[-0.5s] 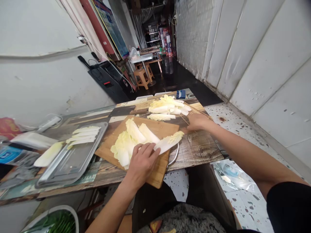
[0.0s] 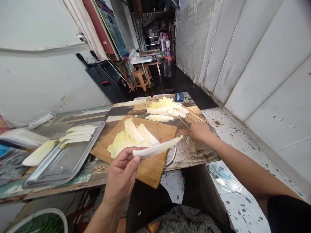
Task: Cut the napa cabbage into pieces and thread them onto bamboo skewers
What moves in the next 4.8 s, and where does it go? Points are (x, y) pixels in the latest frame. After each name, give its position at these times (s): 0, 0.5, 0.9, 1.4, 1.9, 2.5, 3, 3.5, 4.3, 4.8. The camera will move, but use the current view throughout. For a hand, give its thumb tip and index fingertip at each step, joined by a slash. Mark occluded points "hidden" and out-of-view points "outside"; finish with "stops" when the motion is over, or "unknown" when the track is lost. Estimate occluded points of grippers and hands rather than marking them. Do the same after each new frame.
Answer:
bamboo skewer: (186, 125) (181, 151) (179, 158) (176, 155) (174, 156) (182, 158) (200, 163) (199, 163) (210, 158) (210, 163)
napa cabbage leaf piece: (158, 149) (159, 161) (167, 160) (161, 169) (159, 169) (160, 169) (161, 166) (163, 166) (171, 169) (164, 170)
left hand: (141, 155)/(141, 152) (153, 147)/(159, 143) (165, 153)/(170, 148) (155, 154)/(158, 157) (158, 153)/(161, 155) (159, 154)/(162, 154) (162, 155)/(166, 155) (166, 159)/(167, 159) (170, 172)/(170, 176) (164, 171)/(163, 174)
right hand: (193, 132)/(193, 129) (193, 164)/(193, 164) (179, 160)/(173, 154) (198, 165)/(179, 155) (193, 165)/(176, 155) (191, 163)/(175, 154) (193, 164)/(177, 156) (191, 164)/(177, 159) (197, 166)/(190, 173) unknown

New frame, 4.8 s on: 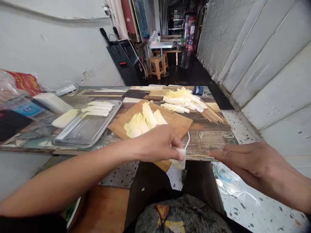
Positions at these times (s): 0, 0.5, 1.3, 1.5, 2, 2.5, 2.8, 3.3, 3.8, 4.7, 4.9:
bamboo skewer: (237, 163) (234, 168) (249, 149) (247, 151) (246, 148) (239, 152) (237, 156) (241, 159) (257, 162) (264, 164) (261, 164)
napa cabbage leaf piece: (179, 159) (191, 162) (212, 143) (211, 144) (211, 140) (207, 144) (209, 147) (208, 150) (209, 149) (212, 152) (210, 153)
napa cabbage leaf piece: (160, 118) (160, 118) (164, 120) (166, 122) (172, 114) (182, 134) (182, 138) (183, 140) (187, 145) (192, 147) (193, 149)
left hand: (183, 159)/(182, 162) (193, 168)/(191, 170) (171, 134)/(170, 136) (169, 133)/(165, 135) (164, 96)/(165, 101) (182, 136)/(183, 134) (182, 141)/(183, 139) (183, 141)/(183, 142) (185, 145)/(186, 145) (194, 148)/(190, 152) (195, 149)/(191, 154)

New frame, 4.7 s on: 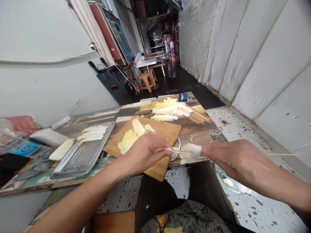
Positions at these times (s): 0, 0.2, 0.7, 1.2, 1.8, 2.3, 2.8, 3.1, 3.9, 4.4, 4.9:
bamboo skewer: (231, 153) (230, 153) (224, 154) (216, 154) (201, 150) (203, 151) (202, 151) (200, 152) (214, 139) (216, 142) (214, 142)
napa cabbage leaf piece: (191, 152) (191, 153) (188, 155) (181, 158) (173, 157) (184, 154) (187, 154) (183, 155) (197, 141) (200, 141) (197, 142)
napa cabbage leaf piece: (170, 151) (171, 153) (172, 155) (172, 156) (169, 162) (162, 160) (166, 160) (174, 158) (187, 140) (190, 139) (186, 140)
napa cabbage leaf piece: (138, 127) (138, 127) (138, 127) (138, 127) (138, 127) (138, 127) (138, 127) (138, 127) (138, 127) (157, 126) (164, 134)
left hand: (175, 152)/(174, 156) (175, 152)/(174, 158) (175, 154)/(175, 158) (174, 157)/(172, 160) (177, 158)/(169, 156) (176, 159)/(173, 147) (170, 157)/(166, 156) (177, 157)/(172, 157) (162, 147)/(161, 143) (159, 123)/(160, 126) (163, 132)/(162, 132)
right hand: (209, 154)/(201, 156) (209, 154)/(204, 159) (203, 154)/(197, 158) (194, 154)/(193, 161) (194, 150)/(192, 158) (194, 150)/(193, 156) (196, 152)/(197, 158) (190, 153)/(194, 161) (205, 140)/(212, 150) (210, 142)/(211, 150) (207, 142)/(204, 147)

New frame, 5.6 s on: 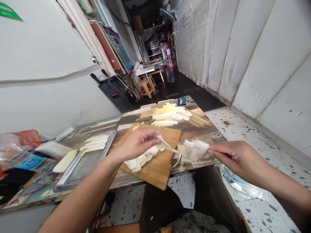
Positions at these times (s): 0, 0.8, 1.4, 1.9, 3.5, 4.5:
bamboo skewer: (211, 150) (212, 149) (209, 149) (209, 149) (212, 139) (210, 139)
napa cabbage leaf piece: (200, 150) (201, 149) (201, 149) (202, 149) (199, 144) (198, 142)
napa cabbage leaf piece: (188, 148) (189, 148) (189, 149) (190, 148) (190, 142) (190, 141)
napa cabbage leaf piece: (167, 144) (166, 145) (163, 148) (163, 147) (177, 141) (178, 139)
left hand: (161, 141)/(164, 141) (163, 142)/(166, 142) (166, 145)/(167, 147) (168, 144)/(168, 147) (148, 145)/(154, 140) (151, 136)/(152, 139)
right hand: (210, 152)/(207, 158) (211, 153)/(208, 158) (212, 152)/(207, 156) (212, 153)/(208, 155) (207, 141)/(208, 147) (208, 140)/(207, 145)

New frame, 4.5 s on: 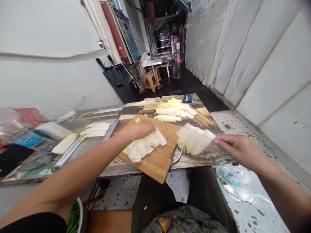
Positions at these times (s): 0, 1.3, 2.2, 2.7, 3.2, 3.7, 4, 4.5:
bamboo skewer: (216, 140) (223, 148) stops
napa cabbage leaf piece: (203, 142) (211, 151) stops
napa cabbage leaf piece: (194, 139) (200, 149) stops
napa cabbage leaf piece: (185, 135) (187, 144) stops
napa cabbage leaf piece: hidden (173, 135) (172, 141) stops
left hand: (153, 129)/(154, 132) (172, 135)/(172, 136) (171, 137)/(169, 139) (171, 138)/(170, 140) (172, 139)/(171, 141) (173, 138)/(172, 141) (173, 139)/(172, 141) (176, 140)/(174, 142)
right hand: (215, 141)/(212, 146) (222, 153)/(219, 159) stops

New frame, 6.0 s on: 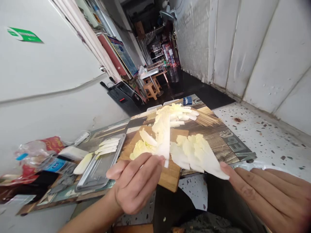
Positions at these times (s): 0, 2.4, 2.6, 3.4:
bamboo skewer: (228, 177) hidden (228, 174) (235, 171)
napa cabbage leaf piece: (210, 159) hidden (214, 164) (205, 165)
napa cabbage leaf piece: (193, 155) hidden (196, 163) (192, 165)
napa cabbage leaf piece: (179, 155) hidden (183, 165) (180, 168)
napa cabbage leaf piece: hidden (173, 153) (173, 154) (172, 161)

